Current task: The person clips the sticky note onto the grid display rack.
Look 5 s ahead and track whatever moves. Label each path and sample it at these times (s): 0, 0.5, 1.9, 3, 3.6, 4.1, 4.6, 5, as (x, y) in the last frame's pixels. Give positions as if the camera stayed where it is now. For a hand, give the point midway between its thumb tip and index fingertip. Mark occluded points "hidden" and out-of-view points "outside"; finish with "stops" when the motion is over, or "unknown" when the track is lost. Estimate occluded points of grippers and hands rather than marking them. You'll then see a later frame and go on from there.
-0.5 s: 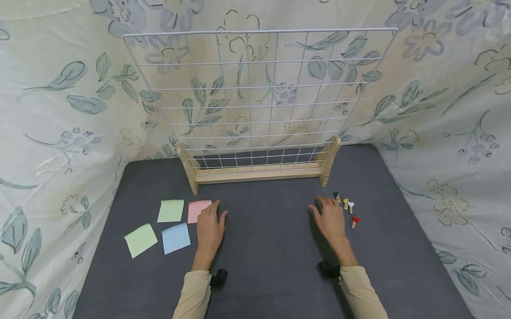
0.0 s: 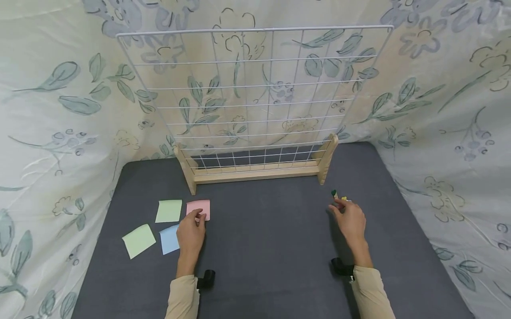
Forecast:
blue sticky note: (170, 239) (170, 239) (180, 232) (188, 221) (196, 210) (198, 198) (202, 189) (200, 177)
red heart clothespin: (353, 219) (353, 219) (344, 216) (311, 204) (295, 192) (283, 179) (272, 166) (264, 155)
left hand: (204, 213) (176, 221) (164, 238) (174, 216) (183, 203) (186, 190) (190, 180) (188, 168)
right hand: (336, 204) (363, 215) (346, 215) (313, 202) (296, 189) (283, 176) (272, 162) (266, 151)

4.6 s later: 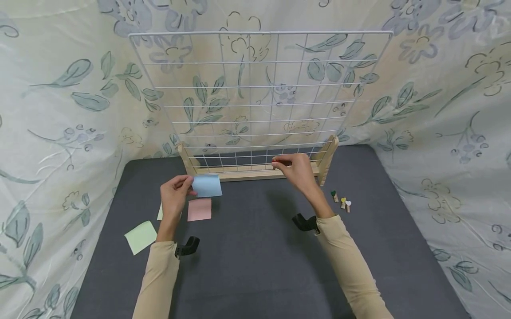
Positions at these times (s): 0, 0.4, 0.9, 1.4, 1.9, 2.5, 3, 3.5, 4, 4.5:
blue sticky note: (207, 185) (205, 174) (204, 163) (200, 142) (196, 127) (193, 103) (184, 78) (183, 65) (182, 60) (179, 56)
red heart clothespin: (275, 165) (268, 154) (268, 142) (260, 125) (253, 110) (237, 79) (212, 45) (183, 21) (175, 27) (173, 28)
left hand: (193, 178) (193, 165) (191, 154) (184, 130) (180, 115) (175, 88) (165, 62) (163, 46) (160, 38) (157, 36)
right hand: (274, 161) (268, 150) (269, 138) (259, 121) (252, 106) (236, 73) (209, 36) (178, 7) (168, 16) (166, 18)

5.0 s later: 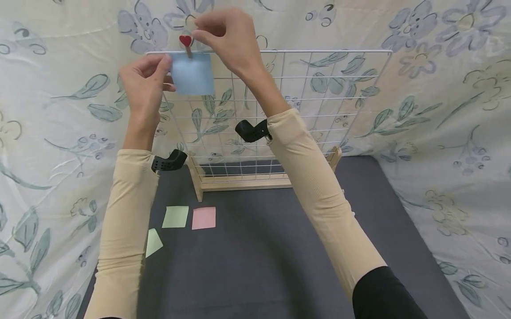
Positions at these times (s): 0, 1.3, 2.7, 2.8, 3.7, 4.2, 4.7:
left hand: (173, 55) (179, 116) (184, 162) (185, 164) (185, 184) (192, 200) (195, 208)
right hand: (196, 29) (258, 108) (294, 147) (295, 149) (315, 173) (325, 185) (344, 196)

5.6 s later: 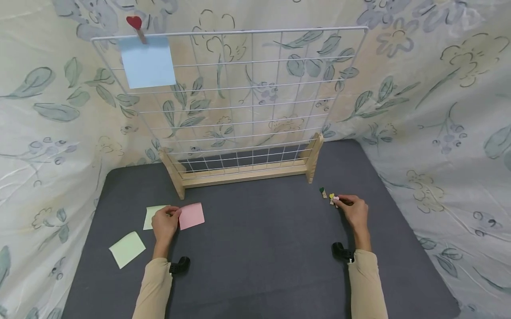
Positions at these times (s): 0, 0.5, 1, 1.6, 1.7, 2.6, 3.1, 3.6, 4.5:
pink sticky note: (192, 215) (192, 215) (195, 214) (197, 213) (197, 213) (204, 209) (211, 206) (219, 200) (221, 198)
white heart clothespin: (336, 201) (338, 199) (331, 192) (316, 189) (314, 190) (301, 190) (291, 189) (280, 191) (267, 183)
left hand: (179, 210) (178, 211) (181, 210) (185, 208) (186, 207) (192, 204) (200, 199) (208, 194) (211, 191)
right hand: (340, 199) (341, 196) (333, 190) (316, 186) (315, 187) (301, 187) (291, 187) (279, 188) (267, 181)

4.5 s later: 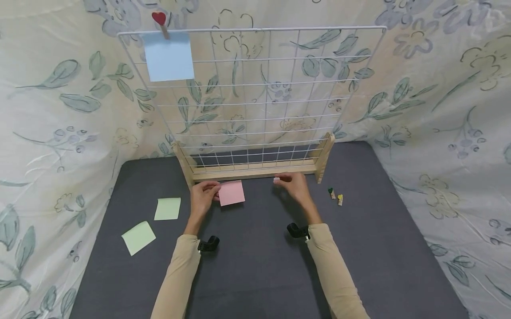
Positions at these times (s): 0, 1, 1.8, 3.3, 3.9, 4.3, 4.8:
pink sticky note: (232, 193) (233, 185) (231, 169) (235, 146) (239, 139) (239, 128) (243, 116)
white heart clothespin: (276, 181) (268, 168) (270, 156) (269, 133) (266, 125) (266, 116) (267, 107)
left hand: (221, 186) (223, 176) (220, 160) (223, 133) (227, 124) (227, 113) (229, 98)
right hand: (277, 179) (267, 166) (269, 153) (268, 130) (265, 121) (266, 113) (267, 103)

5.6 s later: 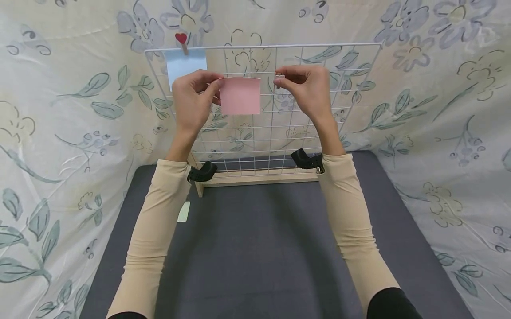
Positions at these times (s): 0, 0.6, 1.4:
pink sticky note: (240, 96) (238, 74) (239, 70)
white heart clothespin: (279, 80) (262, 42) (239, 38)
left hand: (224, 77) (221, 54) (223, 51)
right hand: (277, 74) (261, 34) (236, 29)

